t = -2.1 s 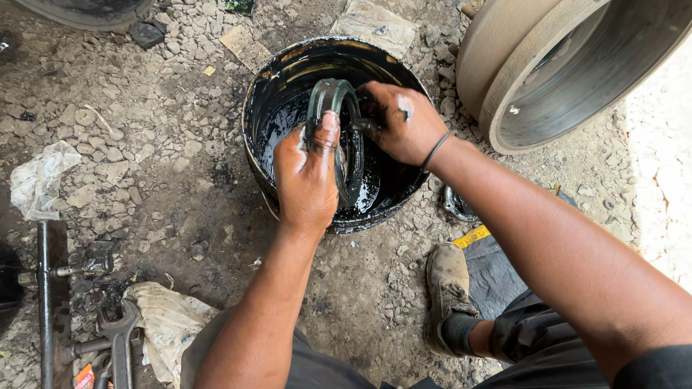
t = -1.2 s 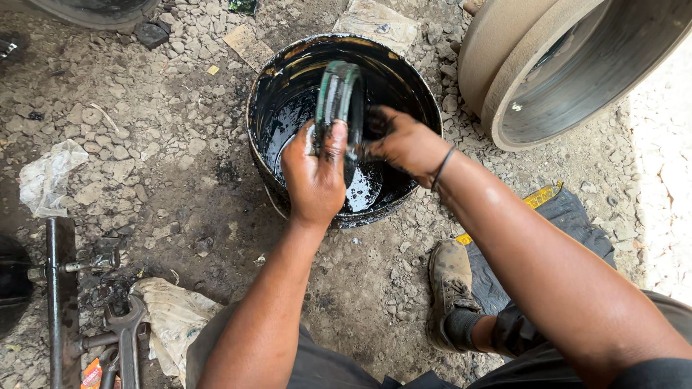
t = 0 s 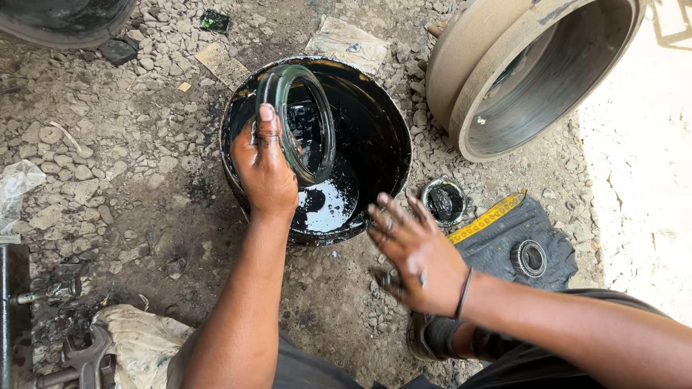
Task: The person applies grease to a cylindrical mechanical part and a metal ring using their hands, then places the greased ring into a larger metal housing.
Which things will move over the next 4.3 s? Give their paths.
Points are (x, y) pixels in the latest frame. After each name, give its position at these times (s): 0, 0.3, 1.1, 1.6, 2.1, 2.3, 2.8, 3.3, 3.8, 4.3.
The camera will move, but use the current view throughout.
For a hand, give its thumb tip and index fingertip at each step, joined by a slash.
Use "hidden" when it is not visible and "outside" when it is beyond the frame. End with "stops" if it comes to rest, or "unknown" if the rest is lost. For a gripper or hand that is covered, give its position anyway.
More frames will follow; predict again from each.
green and black seal ring: (297, 123) (318, 133) (332, 137) (318, 126) (319, 150) (314, 159) (313, 154) (317, 141) (317, 130) (310, 126)
left hand: (262, 111)/(283, 136) (289, 124)/(304, 155) (312, 138)/(321, 163) (289, 140)/(304, 159) (303, 127)/(294, 141) (331, 151)/(303, 144) (330, 146)/(309, 144) (337, 147)/(323, 136) (326, 145)/(314, 139) (315, 149)/(299, 149)
right hand: (376, 268)/(369, 227) (353, 118)/(350, 68) (348, 142)/(351, 132) (344, 122)/(342, 105) (344, 116)/(349, 101) (335, 120)/(331, 105) (340, 123)/(330, 96) (350, 136)/(348, 102) (342, 158)/(343, 127) (326, 173)/(323, 169)

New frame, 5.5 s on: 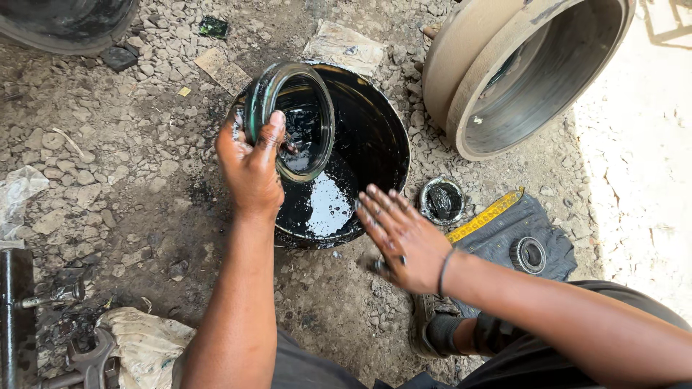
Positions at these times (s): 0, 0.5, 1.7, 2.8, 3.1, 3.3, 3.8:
green and black seal ring: (292, 121) (312, 136) (289, 146) (312, 160) (324, 163) (329, 164) (305, 146)
left hand: (274, 117)/(267, 110) (286, 127)/(297, 137) (262, 118)/(286, 140) (278, 128)/(314, 129) (298, 138)/(322, 153) (305, 145)/(327, 151) (252, 130)/(285, 131)
right hand: (364, 262)/(359, 206) (358, 104)/(335, 106) (384, 244)/(376, 196) (349, 174)/(312, 137) (360, 164)/(334, 114) (365, 164)/(345, 112) (357, 193)/(355, 154)

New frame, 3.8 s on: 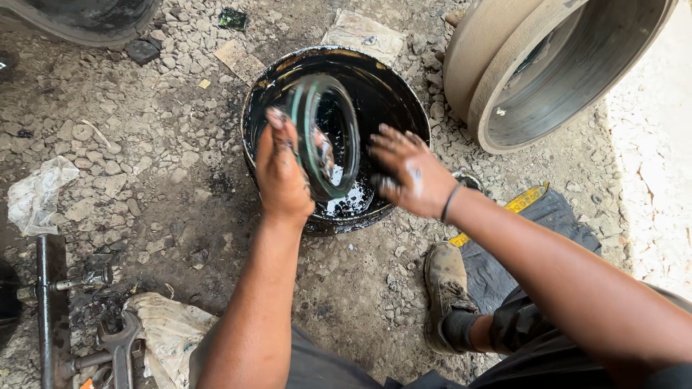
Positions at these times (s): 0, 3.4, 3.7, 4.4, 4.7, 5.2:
black grease bucket: (336, 140) (336, 140) (336, 140) (336, 140) (322, 141) (333, 121)
right hand: (375, 186)/(373, 146) (449, 133)/(439, 109) (507, 95)/(510, 83) (555, 112)/(564, 112) (552, 115)/(560, 115) (535, 119)/(537, 114)

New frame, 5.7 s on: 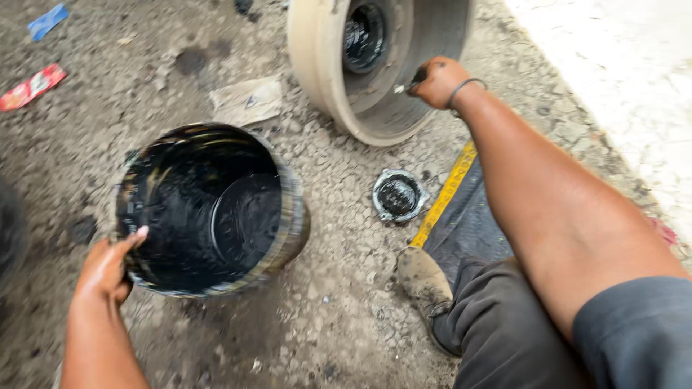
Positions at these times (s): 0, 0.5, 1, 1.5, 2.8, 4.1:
black grease bucket: (212, 210) (195, 200) stops
large metal brake drum: (378, 49) (378, 49) (378, 49) (378, 49) (378, 49) outside
left hand: (157, 214)/(153, 214) (195, 212)/(152, 213) (250, 212)/(225, 213) (285, 224)/(232, 206) (308, 149)/(276, 128) outside
right hand: (406, 89)/(417, 84) (413, 94)/(426, 89) (399, 101)/(412, 92) (253, 190)/(240, 161) (398, 147)/(388, 126) unknown

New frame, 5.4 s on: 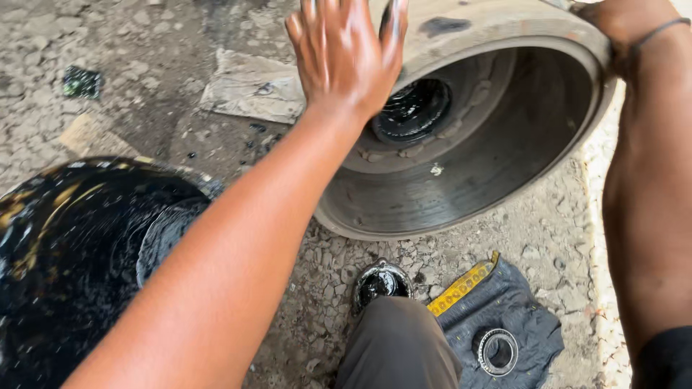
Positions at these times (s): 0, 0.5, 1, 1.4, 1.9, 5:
large metal brake drum: (454, 108) (441, 104) (437, 109) (446, 114) (456, 103) hidden
left hand: (405, 12)/outside outside outside outside outside unknown

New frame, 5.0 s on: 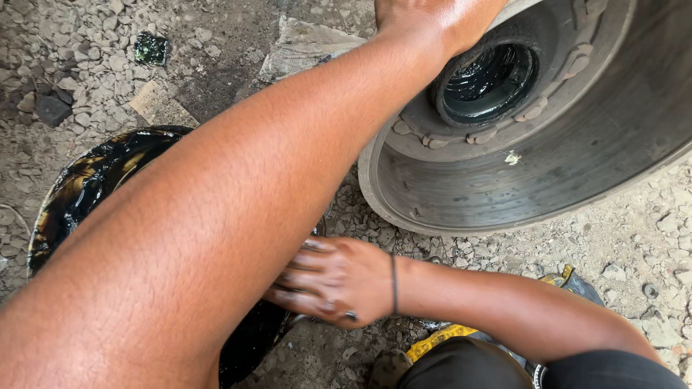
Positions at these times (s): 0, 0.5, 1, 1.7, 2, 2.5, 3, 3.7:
large metal brake drum: hidden hidden (552, 89) (569, 78) (574, 76) (573, 84) (570, 92) (554, 100)
right hand: (310, 311)/(269, 290) (336, 219)/(338, 190) (478, 113)/(488, 95) (455, 82)/(458, 73) (452, 81)/(456, 80) (445, 72)/(446, 72) (439, 74)/(438, 75) (433, 55)/(429, 58)

